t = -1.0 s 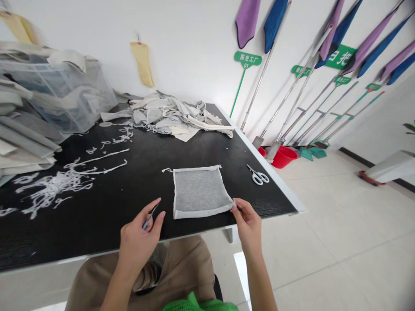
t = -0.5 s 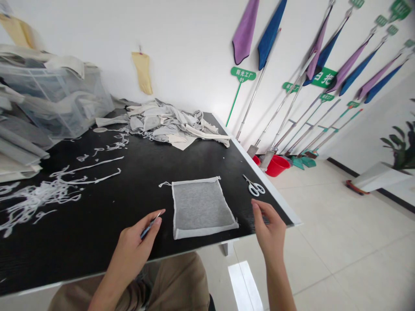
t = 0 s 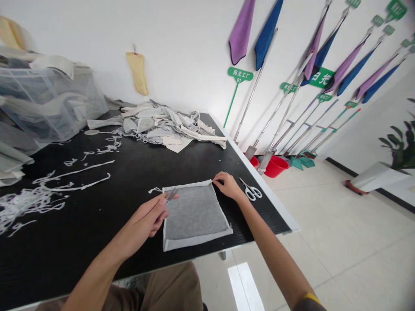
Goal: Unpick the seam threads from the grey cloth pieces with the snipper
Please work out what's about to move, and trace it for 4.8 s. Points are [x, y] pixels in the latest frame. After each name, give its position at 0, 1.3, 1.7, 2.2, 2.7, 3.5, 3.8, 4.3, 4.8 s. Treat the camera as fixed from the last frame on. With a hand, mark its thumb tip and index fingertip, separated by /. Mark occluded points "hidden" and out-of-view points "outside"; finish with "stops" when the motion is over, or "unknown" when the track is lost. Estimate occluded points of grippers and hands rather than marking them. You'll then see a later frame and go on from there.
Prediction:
blue thread snipper: [170, 197] [210, 188] stops
short white thread piece: [213, 181] [222, 176] [221, 177] stops
left hand: [167, 198]/[176, 195] [210, 182]/[218, 187] [212, 182]/[219, 187] [210, 180]/[219, 185] [213, 179]/[219, 186] [213, 180]/[217, 186] [213, 180]/[217, 185] [211, 180]/[217, 187] [209, 181]/[217, 187]
right hand: [215, 182]/[212, 182] [224, 176]/[221, 178] [223, 177]/[221, 179] [222, 178]/[221, 181] stops

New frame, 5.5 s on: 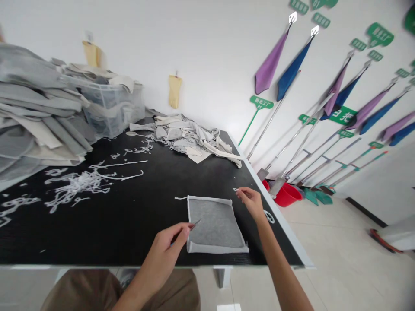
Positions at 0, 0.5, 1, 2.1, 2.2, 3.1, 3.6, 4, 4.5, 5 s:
blue thread snipper: [189, 228] [140, 241] [140, 238] [137, 239] [138, 237] [179, 196] [185, 192] [185, 192] [186, 193] [187, 194]
short white thread piece: [236, 189] [163, 167] [82, 171] hidden hidden hidden hidden hidden hidden hidden
looped white thread piece: [180, 198] [180, 198] [180, 198] [180, 198] [180, 198] [193, 183] stops
left hand: [190, 226]/[195, 226] [138, 244]/[149, 231] [133, 242]/[146, 232] [134, 240]/[147, 231] [135, 238]/[147, 230] [182, 194]/[186, 195] [189, 191]/[191, 189] [191, 192]/[193, 188] [193, 193]/[194, 190] [194, 193]/[195, 192]
right hand: [237, 190]/[236, 192] [167, 167]/[164, 170] [87, 175]/[85, 177] [165, 182]/[162, 179] [174, 197]/[173, 189] [195, 185]/[194, 188] stops

